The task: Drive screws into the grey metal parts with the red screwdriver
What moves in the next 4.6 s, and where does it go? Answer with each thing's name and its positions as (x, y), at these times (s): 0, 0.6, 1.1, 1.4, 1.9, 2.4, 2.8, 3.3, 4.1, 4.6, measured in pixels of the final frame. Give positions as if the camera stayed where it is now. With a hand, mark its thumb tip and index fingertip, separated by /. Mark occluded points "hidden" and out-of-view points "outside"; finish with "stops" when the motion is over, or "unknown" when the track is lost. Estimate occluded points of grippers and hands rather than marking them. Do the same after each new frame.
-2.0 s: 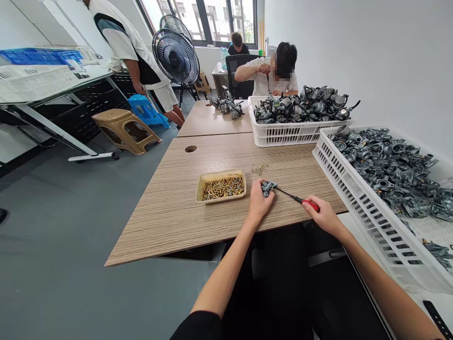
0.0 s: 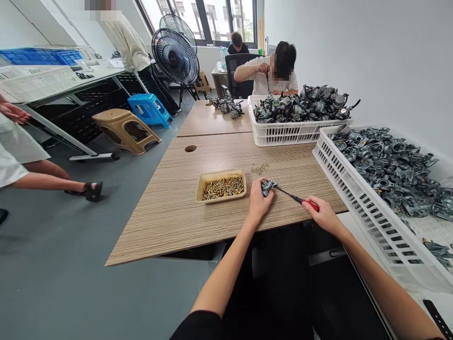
red-handled screwdriver: (299, 199) (299, 200) (299, 201) (299, 201) (299, 201) (299, 201) (299, 202) (299, 201) (308, 192) (304, 195)
right hand: (302, 202)/(307, 210) (302, 203)/(306, 210) (301, 203)/(306, 211) (301, 203)/(305, 210) (301, 204)/(304, 211) (301, 203)/(304, 211) (301, 204)/(304, 211) (300, 204)/(304, 211) (315, 197)/(314, 193) (315, 199)/(307, 193)

